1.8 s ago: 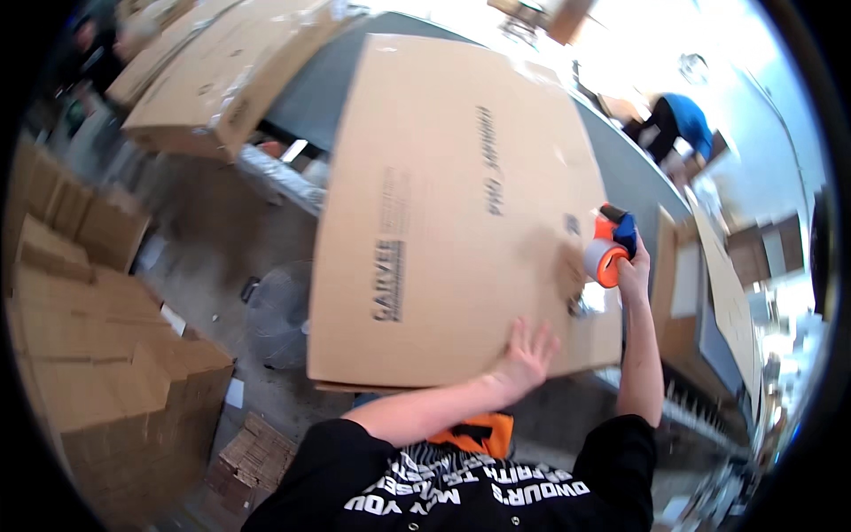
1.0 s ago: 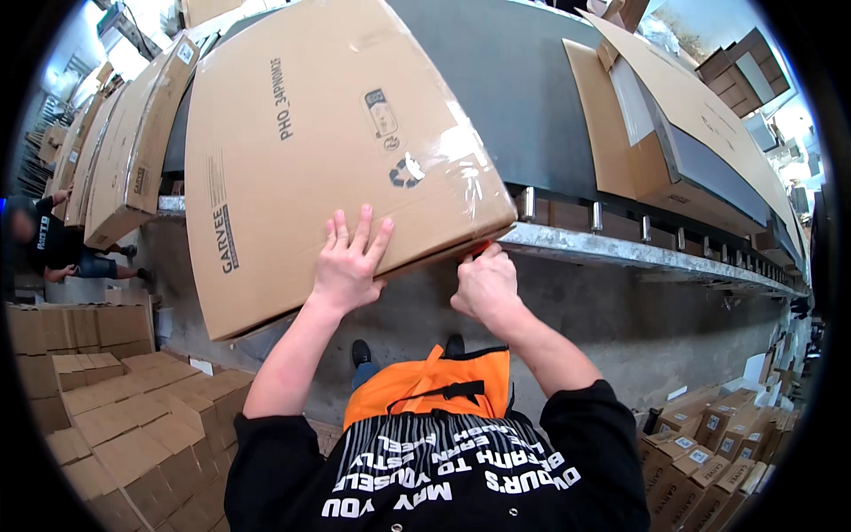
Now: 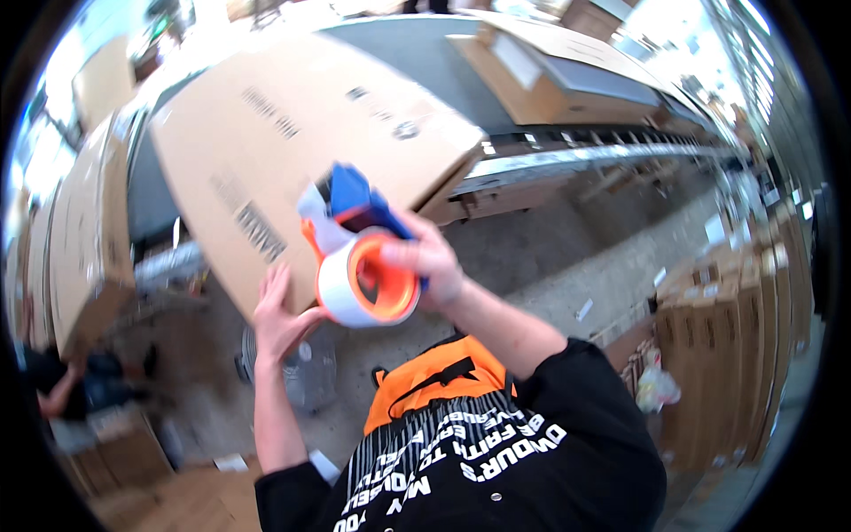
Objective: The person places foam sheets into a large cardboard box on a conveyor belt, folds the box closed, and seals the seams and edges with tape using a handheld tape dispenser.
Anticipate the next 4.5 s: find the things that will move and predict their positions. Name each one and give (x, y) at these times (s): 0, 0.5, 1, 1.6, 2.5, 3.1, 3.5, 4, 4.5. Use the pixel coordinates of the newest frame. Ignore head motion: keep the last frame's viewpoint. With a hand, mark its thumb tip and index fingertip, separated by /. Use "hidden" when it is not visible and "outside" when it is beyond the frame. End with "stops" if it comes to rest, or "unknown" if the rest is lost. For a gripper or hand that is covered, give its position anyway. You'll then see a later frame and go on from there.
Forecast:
large closed GARVEE cardboard box: (299, 146) (207, 193) stops
blue and orange tape dispenser: (356, 233) (547, 257) (645, 242) (664, 172) (691, 170) (686, 169) (687, 172) (691, 157) (697, 166)
used-up white tape roll: (367, 281) (547, 282) (648, 249) (708, 256) hidden hidden hidden hidden hidden
full clear tape roll: hidden hidden hidden hidden hidden (665, 161) (678, 161) (698, 161) (705, 172)
left hand: (324, 307)/(290, 267) (535, 269)/(534, 270) (637, 235)/(639, 244) (665, 165)/(663, 171) (691, 166)/(690, 169) (688, 170)/(686, 171) (689, 172)/(686, 172) (698, 162)/(696, 163) (706, 174)/(699, 172)
right hand: (384, 248)/(358, 198) (575, 269)/(570, 237) (646, 249)/(650, 251) (717, 258)/(714, 255) (689, 183)/(687, 183) (662, 162)/(661, 159) (669, 164)/(669, 162) (703, 169)/(701, 169) (705, 168)/(700, 153)

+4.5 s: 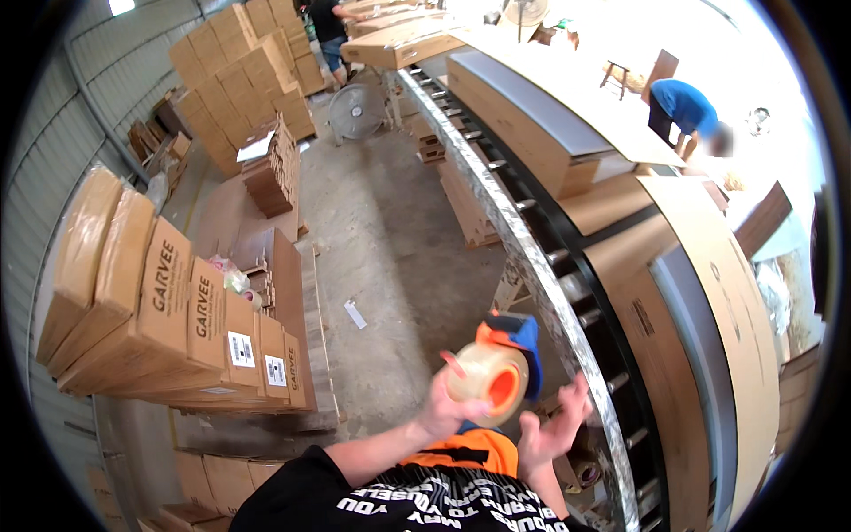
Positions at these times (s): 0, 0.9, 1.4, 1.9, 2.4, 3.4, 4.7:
blue and orange tape dispenser: (505, 356) (353, 123) (320, 77) (331, 58) (343, 53) (353, 73) (372, 58)
full clear tape roll: (488, 383) hidden hidden hidden hidden (348, 74) (363, 60)
left hand: (485, 405)/(485, 361) (341, 127)/(345, 132) (315, 84)/(315, 86) (342, 47)/(342, 47) (360, 50)/(364, 48) (353, 60)/(357, 60) (366, 49)/(370, 56)
right hand: (513, 415)/(565, 388) (359, 125)/(349, 105) (325, 85)/(320, 69) (327, 65)/(334, 52) (336, 58)/(347, 51) (346, 73)/(352, 73) (364, 59)/(378, 57)

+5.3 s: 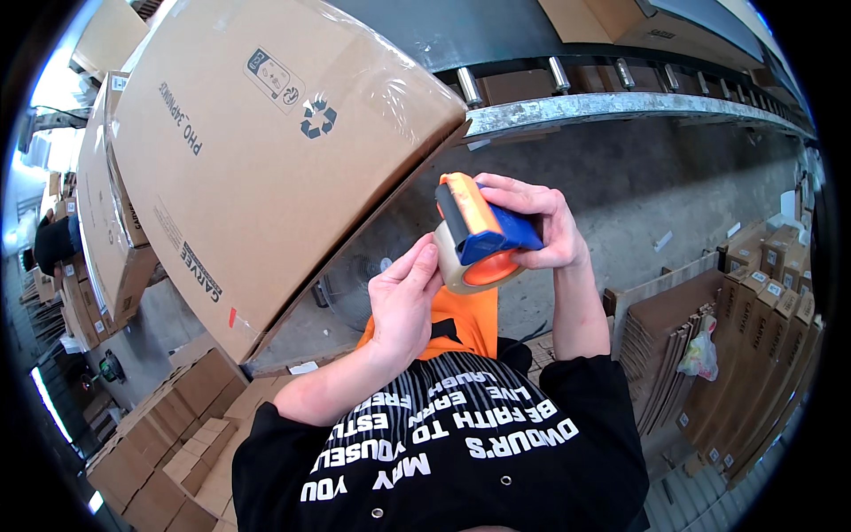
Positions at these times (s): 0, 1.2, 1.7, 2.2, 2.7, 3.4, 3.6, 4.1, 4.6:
large closed GARVEE cardboard box: (266, 160) (284, 128) (260, 168) (240, 195) (223, 218) (199, 254) (195, 248) (205, 250) (204, 242)
blue and orange tape dispenser: (481, 229) (403, 239) (364, 235) (296, 307) (270, 331) (203, 322) (267, 361) (201, 316) (237, 348)
full clear tape roll: (475, 259) (387, 270) (344, 264) (287, 331) (267, 347) (213, 343) (262, 371) (213, 331) (235, 362)
left hand: (426, 248)/(435, 234) (436, 130)/(430, 107) (432, 139)/(436, 132) (372, 195)/(367, 190) (308, 250)/(302, 232) (228, 325)/(256, 332) (228, 328)/(245, 318) (225, 324)/(242, 336) (222, 329)/(229, 341)
right hand: (522, 262)/(482, 197) (408, 274)/(425, 223) (368, 264)/(386, 215) (303, 328)/(315, 284) (274, 348)/(282, 307) (206, 333)/(207, 315) (272, 375)/(274, 346) (206, 330)/(209, 313) (238, 360)/(240, 336)

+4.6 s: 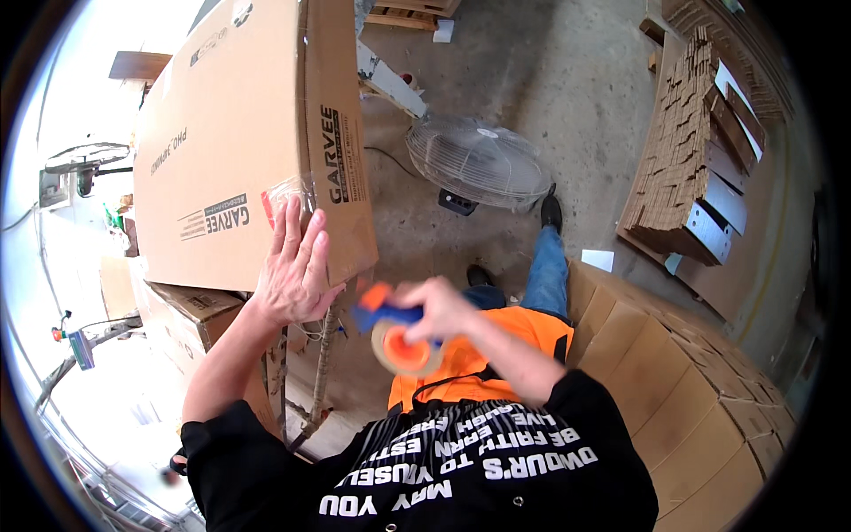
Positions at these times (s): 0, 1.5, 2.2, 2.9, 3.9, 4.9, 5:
large closed GARVEE cardboard box: (239, 146) (210, 36) (190, 68) (198, 121) (194, 143) (201, 147) (198, 152)
blue and orange tape dispenser: (392, 319) outside outside (431, 2) (183, 51) (212, 74) (224, 65)
full clear tape roll: (406, 346) outside outside hidden (198, 40) (215, 64) (226, 55)
left hand: (339, 281)/(331, 229) outside (335, 6)/outside (221, 81)/(188, 104) (221, 85)/(189, 129) (222, 91)/(212, 101) (218, 93)/(215, 104)
right hand: (407, 335)/(386, 300) outside outside/(299, 11) outside/(432, 6) (192, 38)/(176, 57) (226, 72)/(223, 78) (235, 65)/(231, 72)

